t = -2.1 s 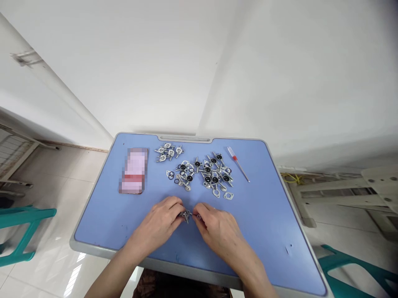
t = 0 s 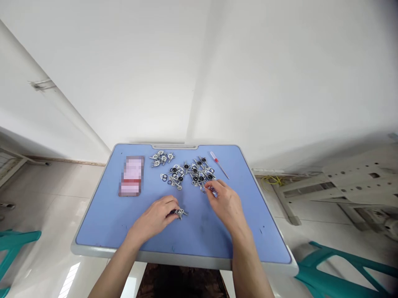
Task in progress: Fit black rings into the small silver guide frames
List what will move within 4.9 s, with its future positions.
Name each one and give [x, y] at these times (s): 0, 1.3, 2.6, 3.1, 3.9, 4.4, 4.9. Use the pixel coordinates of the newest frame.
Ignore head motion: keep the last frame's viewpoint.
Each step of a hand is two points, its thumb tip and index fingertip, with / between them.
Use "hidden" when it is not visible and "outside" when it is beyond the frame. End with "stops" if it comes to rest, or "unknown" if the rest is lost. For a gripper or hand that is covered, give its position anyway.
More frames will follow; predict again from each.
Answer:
small black ring: hidden hidden hidden [208, 182] [184, 210] [182, 210] [181, 210]
right hand: [208, 188]/[204, 188] [210, 179]/[204, 178] [215, 182]/[209, 181] [212, 182]/[207, 183] [187, 207]/[187, 212] [184, 206]/[186, 211] [183, 207]/[186, 210]

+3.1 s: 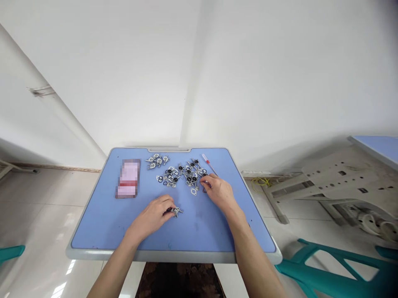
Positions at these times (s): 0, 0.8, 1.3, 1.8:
small black ring: [201, 182] [179, 209] [177, 209] [176, 209]
right hand: [204, 182]/[200, 183] [181, 206]/[182, 211] stops

